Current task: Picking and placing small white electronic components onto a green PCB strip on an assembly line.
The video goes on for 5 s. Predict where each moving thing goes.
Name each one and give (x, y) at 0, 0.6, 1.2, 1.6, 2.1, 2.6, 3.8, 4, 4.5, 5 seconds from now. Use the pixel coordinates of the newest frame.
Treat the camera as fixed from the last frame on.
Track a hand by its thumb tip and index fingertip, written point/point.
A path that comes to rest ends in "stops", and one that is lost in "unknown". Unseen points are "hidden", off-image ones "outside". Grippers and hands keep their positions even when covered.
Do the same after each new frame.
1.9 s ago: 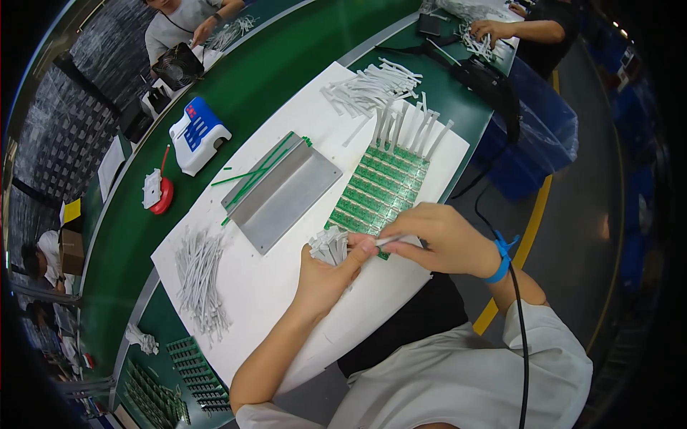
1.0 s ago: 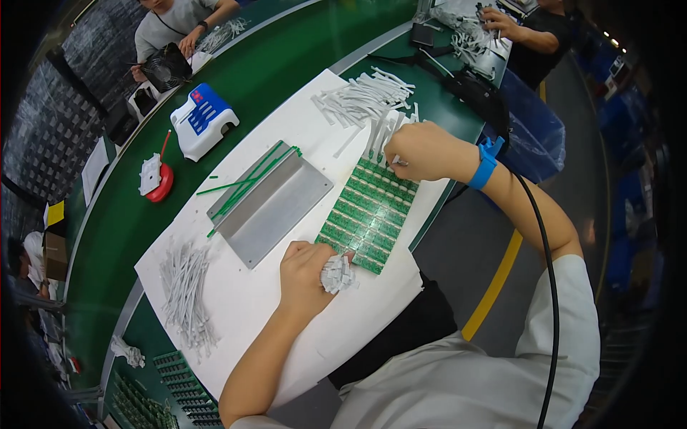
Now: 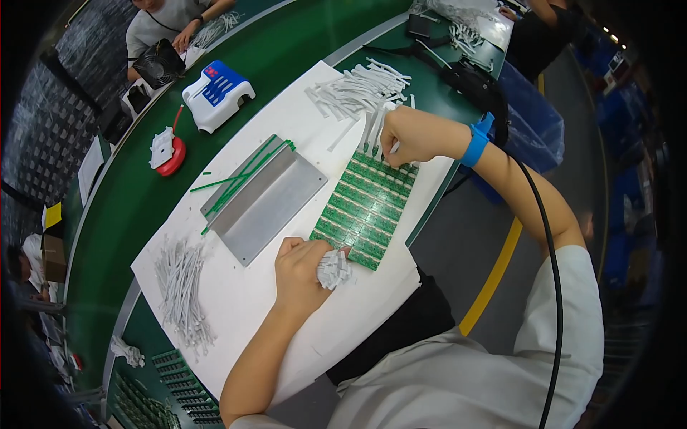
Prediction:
bundle of white flat cables: (334, 269) (353, 234) (381, 207) (382, 209) (381, 205) (381, 204) (321, 191) (345, 238) (338, 236) (316, 262)
white flat cable: hidden hidden hidden hidden hidden hidden hidden hidden (377, 239) (426, 167)
left hand: (348, 253)/(330, 263) (357, 220)/(349, 212) (364, 207)/(374, 188) (364, 207)/(374, 189) (365, 205)/(374, 186) (366, 203)/(375, 185) (342, 181)/(348, 184) (325, 206)/(370, 239) (341, 213)/(360, 237) (328, 255)/(315, 230)
right hand: (396, 161)/(394, 159) (405, 195)/(414, 182) (395, 200)/(399, 180) (395, 202)/(398, 181) (396, 201)/(398, 179) (396, 202)/(397, 177) (402, 201)/(402, 184) (374, 240)/(372, 212) (378, 227)/(379, 212) (413, 162)/(410, 170)

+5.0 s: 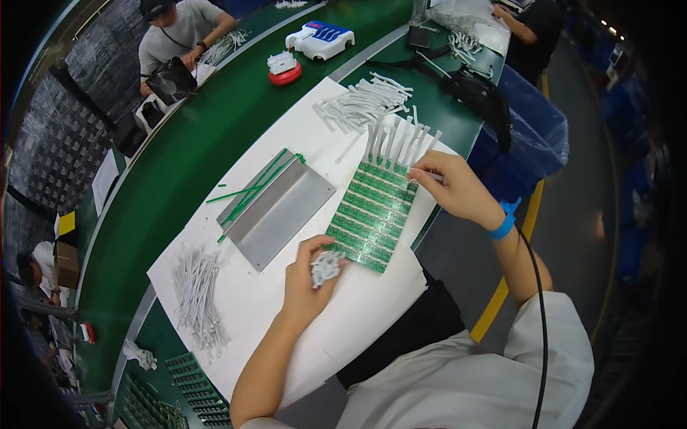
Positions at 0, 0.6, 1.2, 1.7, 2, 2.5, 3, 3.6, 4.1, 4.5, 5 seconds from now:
bundle of white flat cables: (326, 267) (353, 277) (354, 278) (351, 279) (311, 258) (323, 263) (330, 267) (337, 272) (340, 273) (340, 274) (334, 268)
white flat cable: (428, 175) (411, 160) (410, 164) (408, 161) hidden hidden hidden hidden hidden hidden hidden
white flat cable: hidden hidden hidden hidden hidden (345, 254) (427, 170) (420, 169) stops
left hand: (337, 261)/(325, 237) (354, 277)/(358, 244) (353, 279)/(359, 245) (358, 273)/(355, 250) (324, 245)/(333, 250) (337, 251)/(350, 251) (346, 261)/(339, 242) (343, 269)/(347, 257) (349, 270)/(348, 256) (343, 272)/(348, 256) (343, 262)/(338, 249)
right hand: (416, 171)/(413, 179) (411, 171)/(409, 167) (409, 172)/(406, 166) (409, 176)/(407, 171) (403, 179)/(403, 159) (347, 262)/(344, 245) (418, 172)/(412, 174) (421, 176)/(419, 171) stops

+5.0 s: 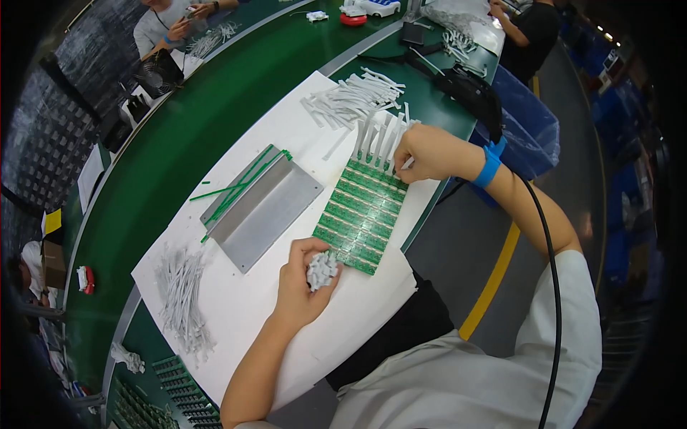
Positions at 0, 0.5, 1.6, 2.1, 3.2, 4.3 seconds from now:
bundle of white flat cables: (322, 269) (315, 263) (294, 267) (356, 285) (355, 286) (318, 267)
white flat cable: hidden hidden (424, 197) (418, 171) (411, 165) (419, 165)
left hand: (331, 263)/(325, 250) (312, 251)/(340, 256) (318, 255)/(296, 246) (340, 286)/(359, 257) (342, 287)/(357, 260) (311, 258)/(344, 261)
right hand: (408, 176)/(406, 171) (348, 266)/(350, 243) (406, 198)/(404, 193) (417, 178)/(415, 172) (411, 178)/(416, 168) (337, 275)/(340, 259)

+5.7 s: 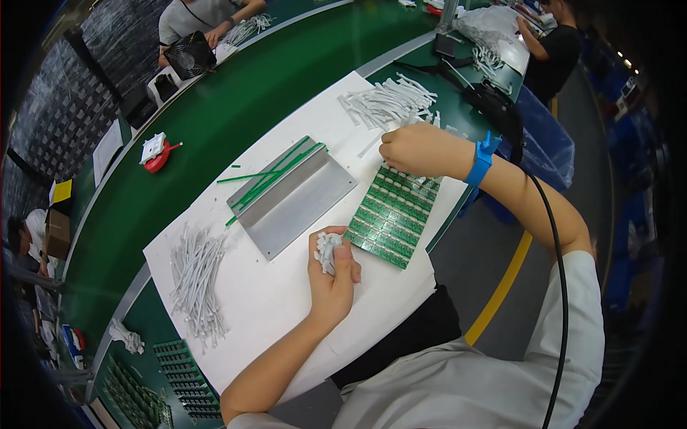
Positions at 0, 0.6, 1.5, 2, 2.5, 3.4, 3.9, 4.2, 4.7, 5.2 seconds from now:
white flat cable: hidden hidden hidden hidden hidden (352, 237) (404, 176) (407, 164) (401, 158) (398, 155)
left hand: (345, 243)/(342, 231) (342, 238)/(336, 224) (358, 243)/(358, 246) (355, 243)/(357, 247) (333, 236)/(351, 247) (341, 233)/(343, 233) (338, 233)/(333, 225) (341, 233)/(332, 211) stops
right hand: (395, 163)/(396, 156) (394, 163)/(392, 157) (394, 165)/(395, 157) (392, 166)/(394, 159) (361, 228)/(361, 208) (358, 236)/(358, 233) (399, 177)/(399, 171) (407, 165)/(406, 162) (404, 168)/(401, 162) (402, 166)/(400, 159)

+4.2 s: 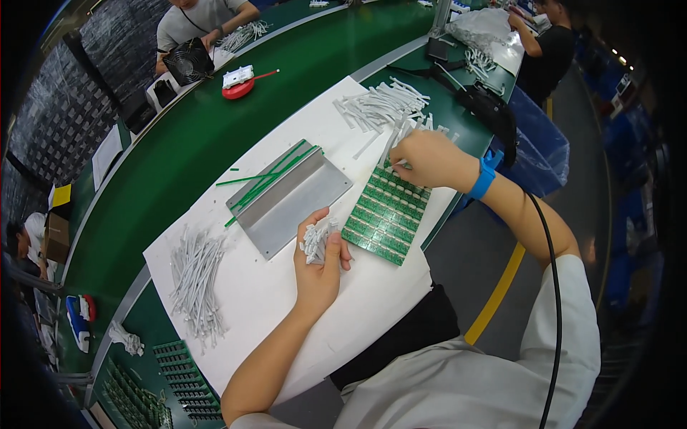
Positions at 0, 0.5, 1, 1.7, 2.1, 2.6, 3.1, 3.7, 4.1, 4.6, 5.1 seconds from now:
white flat cable: hidden hidden hidden hidden hidden (347, 233) (406, 180) (410, 163) (410, 162) (403, 160) (400, 161)
left hand: (338, 232)/(328, 211) (341, 232)/(330, 211) (342, 234)/(332, 212) (342, 236)/(345, 238) (342, 234)/(346, 238) (351, 237)/(347, 238) (334, 230)/(340, 240) (344, 234)/(342, 242) stops
right hand: (401, 166)/(400, 162) (398, 168)/(395, 163) (396, 166)/(394, 160) (393, 168)/(392, 163) (394, 168)/(393, 161) (354, 243)/(359, 230) (400, 176)/(395, 180) (405, 169)/(407, 165) (410, 168)/(409, 165) (406, 169)/(405, 162) (404, 170)/(400, 163)

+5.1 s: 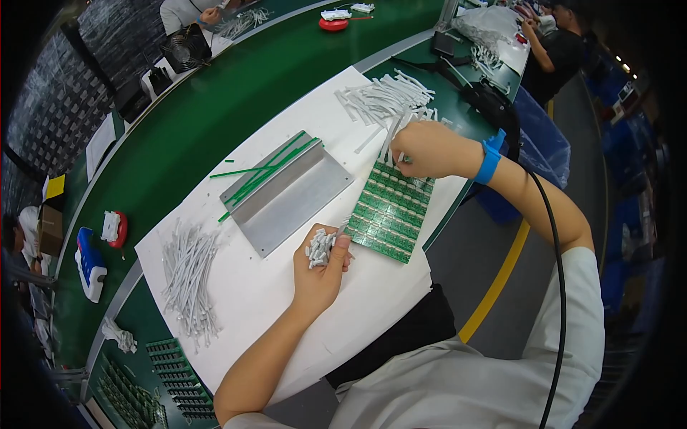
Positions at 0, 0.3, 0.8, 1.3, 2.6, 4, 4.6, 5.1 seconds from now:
bundle of white flat cables: (321, 248) (320, 248) (319, 248) (318, 248) (317, 243) (329, 251) (333, 254) (334, 255)
white flat cable: hidden hidden hidden hidden hidden (426, 174) (416, 168) (414, 165)
right hand: (406, 167)/(403, 160) (406, 166)/(403, 159) (407, 166)/(404, 161) (408, 165)/(404, 161) (401, 172)/(398, 159) (411, 169)/(413, 172) (415, 168)/(416, 164) (415, 171)/(414, 166)

